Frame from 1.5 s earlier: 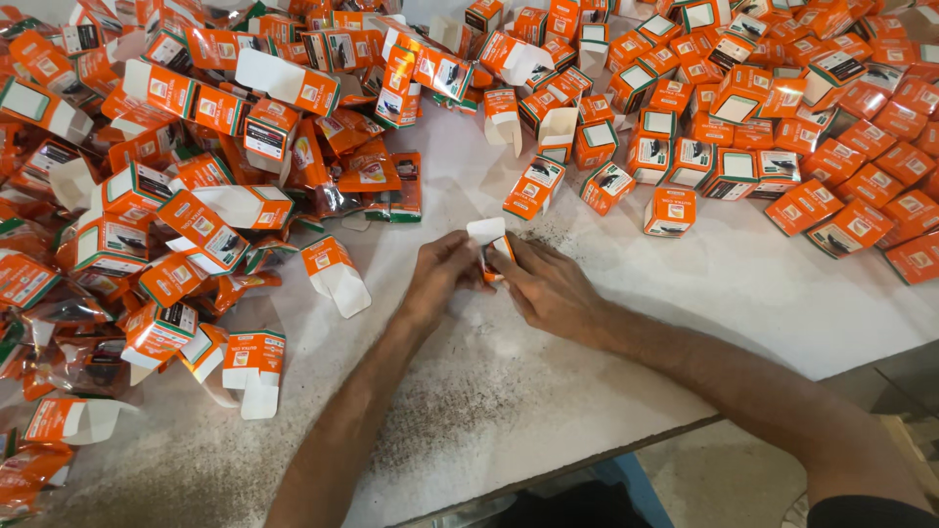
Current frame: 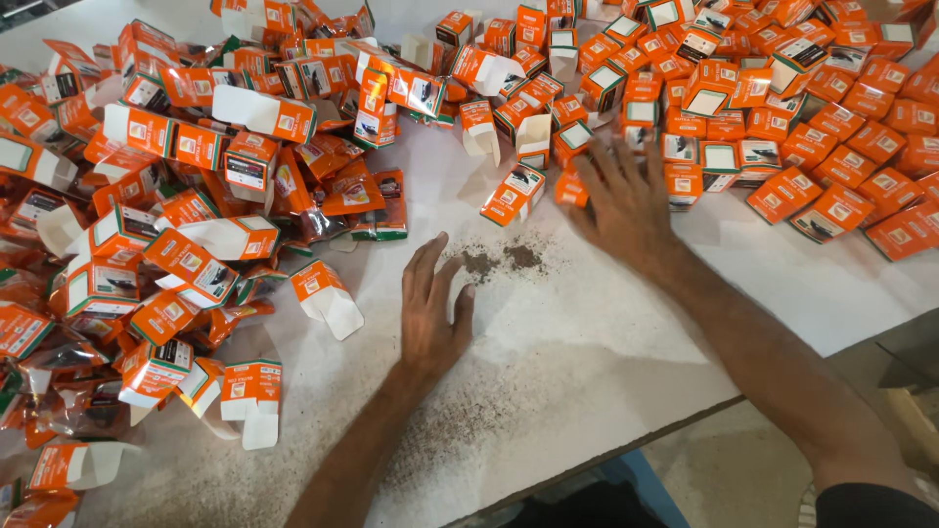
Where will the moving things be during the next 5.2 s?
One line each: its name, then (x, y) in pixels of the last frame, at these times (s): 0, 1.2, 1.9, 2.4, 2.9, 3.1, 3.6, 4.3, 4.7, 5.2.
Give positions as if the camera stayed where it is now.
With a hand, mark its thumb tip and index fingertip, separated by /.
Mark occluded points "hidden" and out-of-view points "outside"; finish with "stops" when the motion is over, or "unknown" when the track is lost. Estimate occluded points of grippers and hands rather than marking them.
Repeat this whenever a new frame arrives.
small orange carton: (514, 195) (538, 230) (510, 254) (507, 257) (498, 284) (490, 271) (490, 278) (481, 275) (487, 284) (487, 291)
orange and clear plastic pouch: hidden (475, 108) (451, 172) (465, 218) (482, 277) (497, 287) (496, 284) (475, 278) hidden hidden
left hand: (468, 287)/(458, 259) (471, 141)/(466, 121) (423, 249)/(429, 199) (461, 170)/(472, 146) (473, 305)/(485, 289) (485, 308)/(488, 269) (491, 275)/(482, 260) (482, 281)/(477, 268) (479, 276)/(479, 269) (491, 305)/(491, 284)
right hand: (566, 205)/(581, 157) (534, 251)/(543, 207) (509, 282)/(511, 234) (513, 285)/(503, 234) (499, 312)/(492, 268) (503, 305)/(490, 264) (500, 317)/(489, 261) (498, 320)/(486, 261) (498, 312)/(499, 281) (498, 311)/(510, 274)

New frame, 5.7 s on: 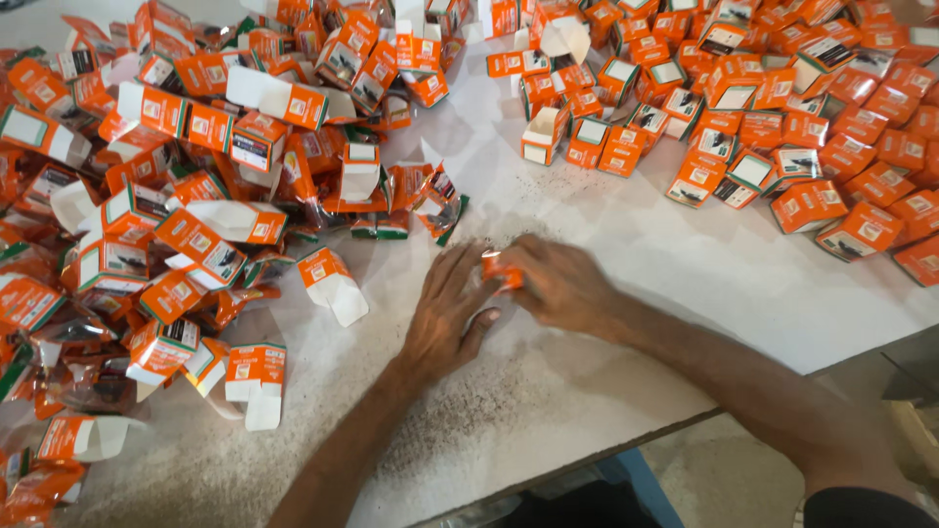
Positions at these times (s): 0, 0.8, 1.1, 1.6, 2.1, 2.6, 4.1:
small orange carton: (544, 135) (528, 223) (514, 238) (493, 251) (491, 261) (487, 263) (501, 271)
orange and clear plastic pouch: (442, 204) (442, 204) (451, 208) (491, 270) (494, 269) (487, 270) hidden
left hand: (491, 306)/(490, 284) (474, 240)/(485, 205) (443, 224)/(455, 200) (494, 291)/(496, 256) (485, 259)/(473, 238) (483, 263)/(483, 254) (491, 306)/(493, 296)
right hand: (517, 283)/(512, 251) (528, 257)/(537, 204) (516, 270)/(517, 222) (505, 290)/(496, 248) stops

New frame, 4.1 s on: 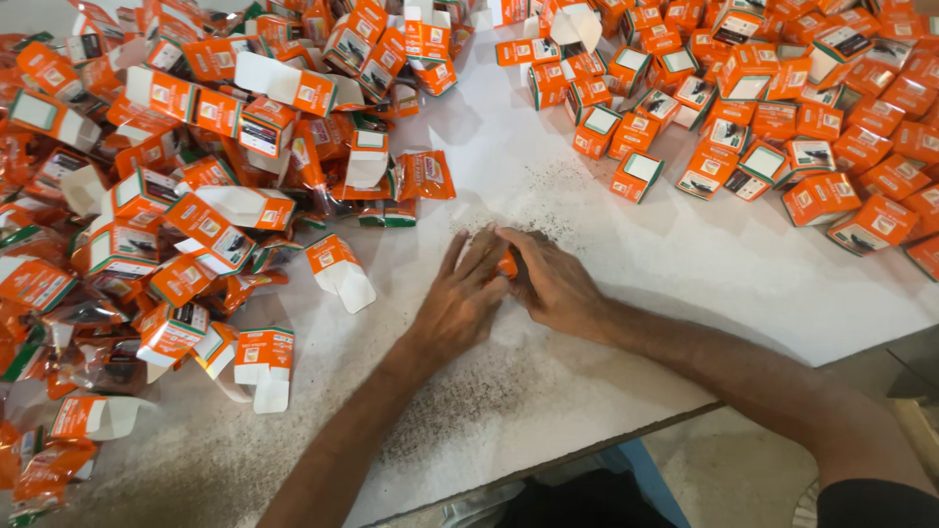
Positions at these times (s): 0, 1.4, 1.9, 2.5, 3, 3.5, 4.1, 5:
small orange carton: (508, 261) (599, 153) stops
small orange carton: hidden (442, 188) (442, 188) (442, 188) (442, 188) (442, 188) (442, 188) (509, 229)
orange and clear plastic pouch: (424, 176) (458, 246) (495, 254) (493, 254) hidden hidden hidden hidden
left hand: (497, 296)/(499, 286) (473, 259)/(460, 235) (501, 264)/(498, 243) (488, 245)/(484, 238) (485, 249)/(487, 244) (496, 281)/(499, 252) (485, 284)/(490, 276) (429, 216)/(396, 189)
right hand: (512, 286)/(504, 232) (513, 285)/(509, 242) (509, 292)/(507, 238) (505, 289)/(514, 229) (513, 287)/(501, 247) (513, 279)/(520, 236) (508, 283)/(503, 253) (517, 260)/(526, 214)

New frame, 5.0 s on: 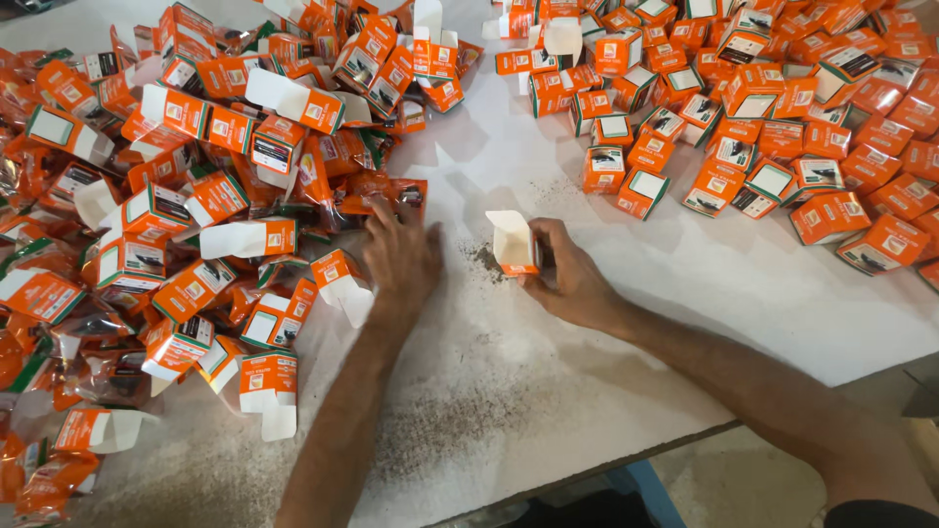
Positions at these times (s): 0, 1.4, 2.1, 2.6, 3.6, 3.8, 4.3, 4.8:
small orange carton: (514, 245) (508, 258) (504, 266) (507, 270) (511, 275) (512, 274) hidden hidden
small orange carton: hidden hidden (458, 218) (458, 218) (458, 218) (458, 218) (505, 248) (514, 253)
orange and clear plastic pouch: (371, 195) (513, 269) (508, 271) hidden hidden hidden hidden hidden
orange and clear plastic pouch: (408, 198) (408, 198) (408, 198) (408, 198) (408, 198) (408, 198) (408, 198) (438, 208)
left hand: (435, 230)/(402, 203) (511, 281)/(503, 261) (500, 257)/(499, 244) (497, 256)/(491, 260) (496, 303)/(511, 284) (488, 305)/(512, 281) (494, 264)/(489, 242) (447, 229)/(443, 204)
right hand: (522, 275)/(531, 229) (513, 304)/(516, 261) (511, 301)/(518, 249) (513, 299)/(511, 263) (515, 299)/(527, 252) (518, 300)/(511, 255) (517, 281)/(526, 211) (523, 284)/(522, 221)

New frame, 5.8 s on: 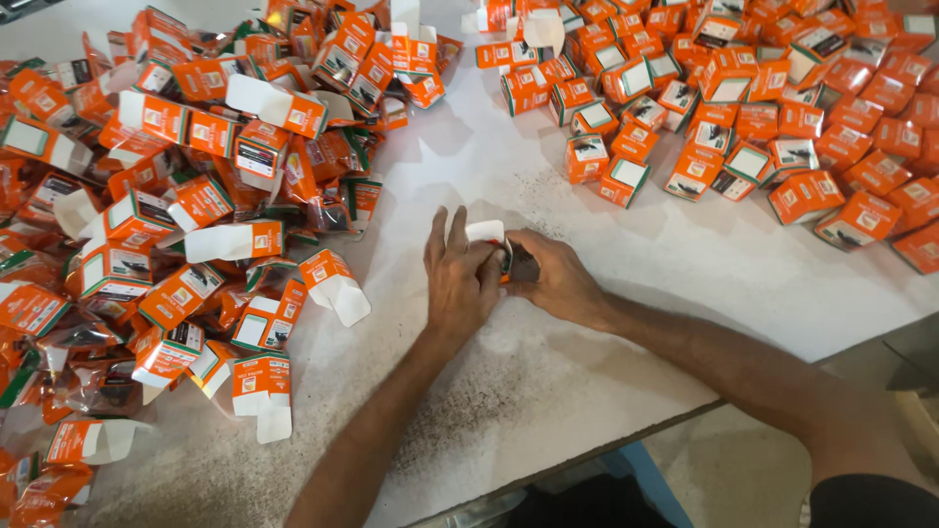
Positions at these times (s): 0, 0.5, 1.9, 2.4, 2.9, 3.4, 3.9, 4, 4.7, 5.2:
small orange carton: (371, 78) (371, 78) (371, 78) (392, 80) (539, 205) (500, 247) (494, 252) (496, 251) (487, 259) (487, 265)
orange and clear plastic pouch: hidden hidden (443, 119) (443, 119) (453, 114) (459, 236) (504, 260) (502, 257) (493, 264) hidden
left hand: (500, 260)/(499, 248) (487, 248)/(483, 232) (487, 286)/(483, 262) (409, 111)/(370, 73) (466, 147)/(457, 112) (447, 233)/(448, 209) (490, 280)/(498, 255) (494, 283)/(494, 253) (479, 254)/(478, 250) (478, 262)/(478, 251)
right hand: (500, 291)/(498, 240) (502, 287)/(500, 246) (512, 277)/(499, 263) (524, 241)/(539, 191) (521, 241)/(540, 188) (509, 278)/(507, 231) (501, 289)/(498, 245) (499, 292)/(497, 246) (499, 293)/(500, 246) (504, 291)/(495, 263)

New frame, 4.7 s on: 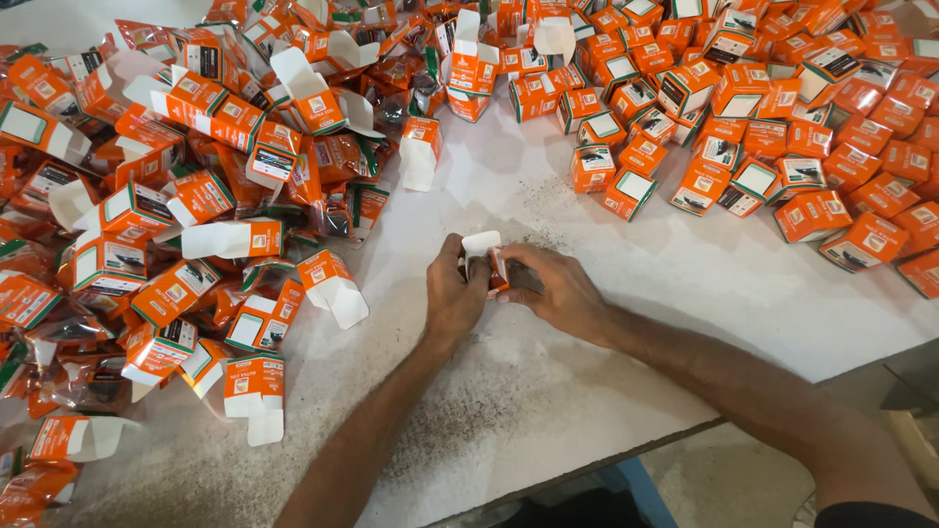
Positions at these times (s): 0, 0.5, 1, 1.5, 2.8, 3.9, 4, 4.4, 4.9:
small orange carton: (489, 265) (489, 272) (492, 271) (507, 246) hidden hidden hidden hidden hidden
orange and clear plastic pouch: hidden hidden hidden hidden (406, 257) (483, 272) (484, 271) hidden hidden
left hand: (480, 260)/(479, 256) (478, 268)/(479, 256) (495, 288)/(492, 271) (456, 309)/(453, 262) (409, 273)/(406, 246) (483, 270)/(468, 261) (482, 266)/(466, 260) (468, 263)/(474, 267) (484, 299)/(485, 276)
right hand: (499, 299)/(502, 252) (504, 298)/(497, 269) (504, 293)/(510, 253) (523, 259)/(528, 242) (498, 294)/(492, 249) (498, 304)/(491, 245) (495, 300)/(500, 246) (503, 300)/(488, 268) (498, 299)/(511, 259)

